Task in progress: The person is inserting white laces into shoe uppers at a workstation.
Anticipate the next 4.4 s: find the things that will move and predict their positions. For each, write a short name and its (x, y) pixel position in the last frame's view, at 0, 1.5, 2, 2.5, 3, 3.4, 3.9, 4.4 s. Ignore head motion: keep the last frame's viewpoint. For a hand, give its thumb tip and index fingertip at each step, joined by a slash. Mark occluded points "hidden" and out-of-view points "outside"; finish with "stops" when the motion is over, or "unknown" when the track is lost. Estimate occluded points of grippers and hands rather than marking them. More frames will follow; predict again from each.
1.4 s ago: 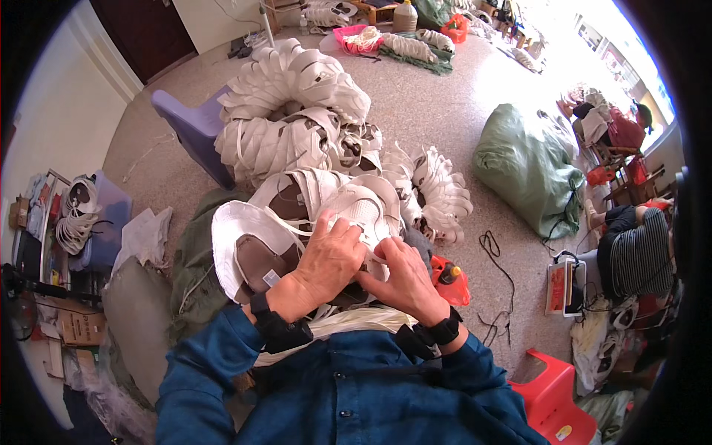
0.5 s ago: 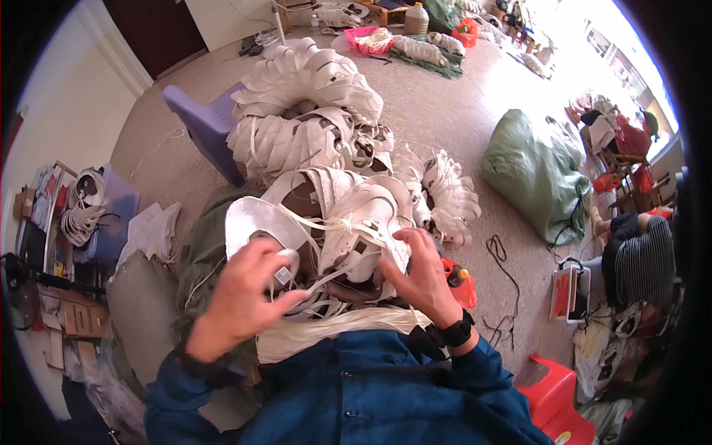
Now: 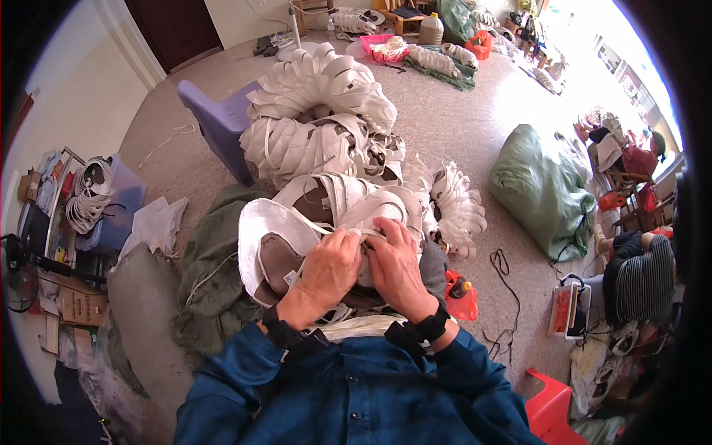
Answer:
white sneaker upper: (374, 236) (383, 244) (382, 243) (381, 250) (383, 253) (387, 250) (391, 251) (380, 250)
flat white shoelace: (365, 237) (368, 244) (379, 248) (387, 262) (395, 266) (408, 253) (395, 256) (389, 269)
left hand: (357, 248)/(359, 237) (357, 236)/(358, 226) (375, 247)/(368, 258) (363, 253)/(355, 245) (360, 252)/(365, 238) (371, 274)/(376, 259) (364, 268)/(370, 260) (348, 304)/(348, 284)
right hand: (373, 255)/(368, 240) (377, 269)/(394, 242) (389, 267)/(399, 264) (443, 308)/(452, 309) (459, 307)/(467, 310) (477, 259)/(476, 264) (453, 262)/(452, 257) (440, 291)/(439, 294)

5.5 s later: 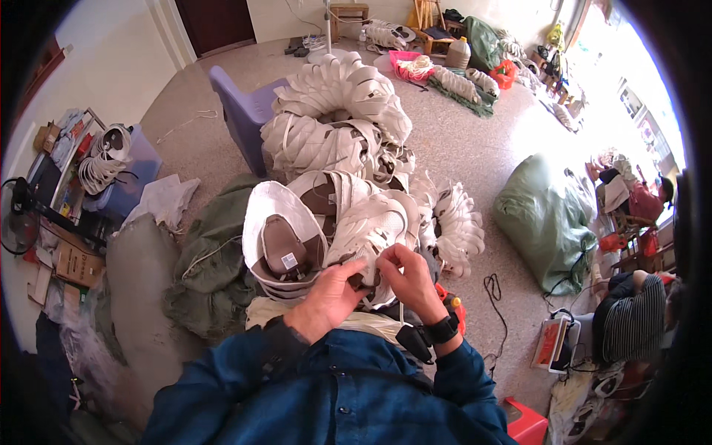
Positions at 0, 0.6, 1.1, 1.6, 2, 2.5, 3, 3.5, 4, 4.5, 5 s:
flat white shoelace: (377, 247) (383, 270) (296, 219) (365, 253) (388, 273) (370, 249) (366, 247) (365, 248) (370, 255) (403, 280) (386, 272)
left hand: (362, 258)/(370, 252) (365, 259)/(377, 260) (369, 250)/(380, 247) (373, 267)/(384, 262) (371, 260)/(381, 255) (371, 265)/(380, 260) (377, 269)/(383, 255) (373, 269)/(383, 261) (374, 267)/(387, 269) (367, 269)/(378, 265) (362, 272)/(372, 266)
right hand: (382, 262)/(385, 259) (387, 294)/(393, 296) (341, 183)/(307, 182) (377, 274)/(383, 281) (432, 315)/(431, 320) (389, 256)/(390, 259) (380, 261)/(383, 261) (383, 264)/(384, 262) (385, 286)/(391, 285) (468, 334)/(474, 339) (411, 297)/(413, 288)

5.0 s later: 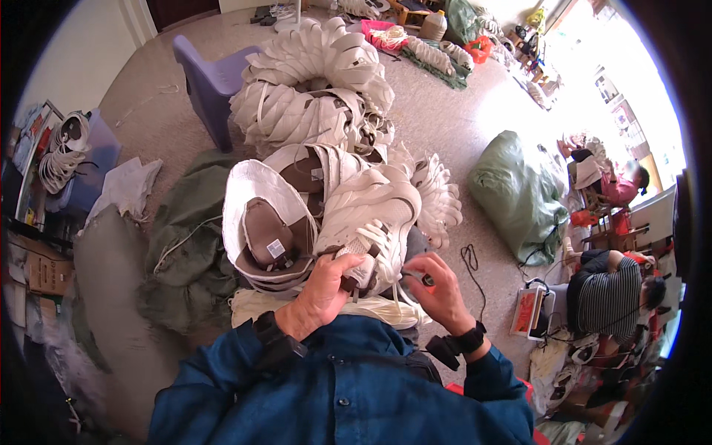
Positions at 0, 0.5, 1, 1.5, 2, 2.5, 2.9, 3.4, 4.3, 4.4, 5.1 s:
flat white shoelace: (382, 254) (384, 260) (385, 258) (421, 267) (427, 267) (378, 251) (377, 252) (375, 246) (375, 242) (374, 239) (366, 233)
left hand: (358, 256)/(367, 248) (362, 261)/(370, 250) (364, 262)/(371, 251) (360, 260)/(367, 249) (360, 260)/(367, 247) (357, 259)/(365, 251) (355, 258)/(365, 250) (355, 260)/(366, 252) (369, 271)/(372, 254) stops
right hand: (409, 279)/(410, 269) (400, 273)/(395, 275) (411, 268)/(409, 261) (568, 301)/(569, 293) (608, 316)/(613, 299) (385, 269)/(381, 271) (381, 274)/(380, 277) (379, 268)/(376, 272) (384, 263)/(386, 255) (386, 258)/(383, 249) (361, 246)/(369, 241)

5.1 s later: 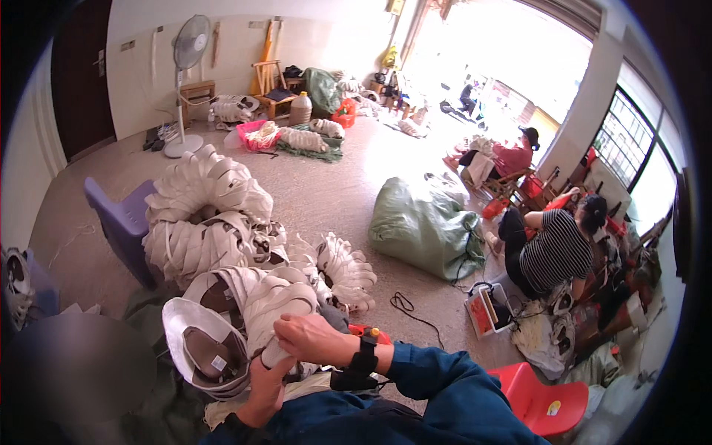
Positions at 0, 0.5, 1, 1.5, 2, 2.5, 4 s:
flat white shoelace: (280, 328) (264, 333) (268, 328) (289, 327) (289, 325) (266, 324) (282, 324)
left hand: (295, 358)/(287, 342) (289, 359)/(282, 343) (289, 353)/(291, 343) (270, 340)/(273, 325) (273, 336)/(274, 323) (207, 308)/(209, 303) (296, 349)/(296, 337)
right hand: (281, 340)/(286, 333) (250, 329)/(254, 324) (287, 293)/(279, 288) (313, 343)/(311, 327) (316, 347)/(318, 346) (322, 347)/(329, 356) (314, 341)/(312, 338)

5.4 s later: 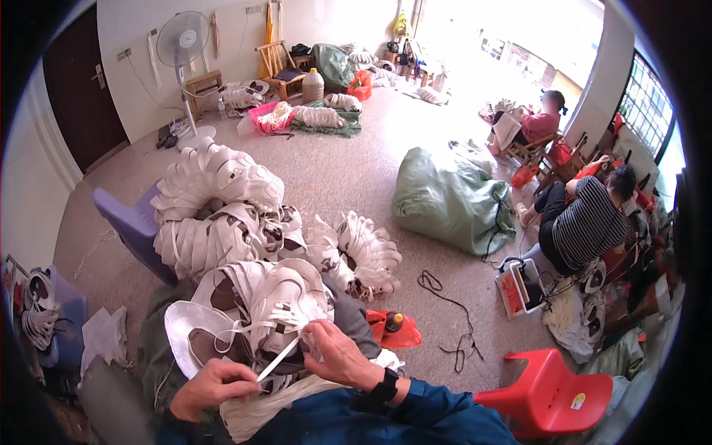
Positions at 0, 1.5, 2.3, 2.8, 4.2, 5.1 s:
flat white shoelace: (284, 345) (272, 349) (288, 320) (276, 321) (293, 314) (279, 305)
left hand: (260, 386)/(264, 388) (171, 373)/(178, 388) (271, 325)/(269, 318) (255, 328)/(258, 312) (249, 313)/(246, 312) (272, 323)/(270, 319)
right hand: (307, 354)/(305, 330) (308, 341)/(318, 333) (307, 344)/(313, 328) (299, 330)/(299, 307) (375, 278)/(367, 279) (290, 251)/(281, 253)

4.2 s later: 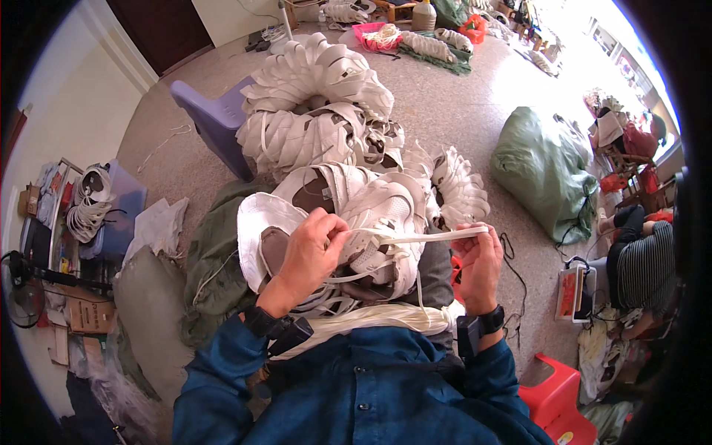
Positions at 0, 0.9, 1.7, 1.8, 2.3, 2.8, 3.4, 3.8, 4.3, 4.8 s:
white sneaker upper: (380, 240) (384, 239) (380, 225) (377, 229) (382, 238) (382, 237) (385, 235) (383, 238) (387, 239) (390, 241)
flat white shoelace: (389, 238) (383, 225) (362, 229) (367, 240) (390, 252) (376, 229) (370, 228) (380, 248) (384, 246) (400, 253)
left hand: (342, 225)/(338, 224) (362, 242)/(362, 238) (359, 244)/(358, 237) (357, 248)/(354, 242) (357, 242)/(352, 236) (362, 214)/(366, 216) (368, 238)/(363, 220) (354, 251)/(346, 213) (373, 274)/(379, 263) (348, 256)/(357, 242)
right hand: (483, 226)/(474, 224) (423, 167)/(411, 165) (369, 248)/(376, 246) (386, 265)/(394, 263) (457, 311)/(461, 307) (397, 270)/(398, 257) (383, 256)/(389, 248) (425, 281)/(431, 278) (418, 296)/(421, 296) (491, 270)/(473, 286)

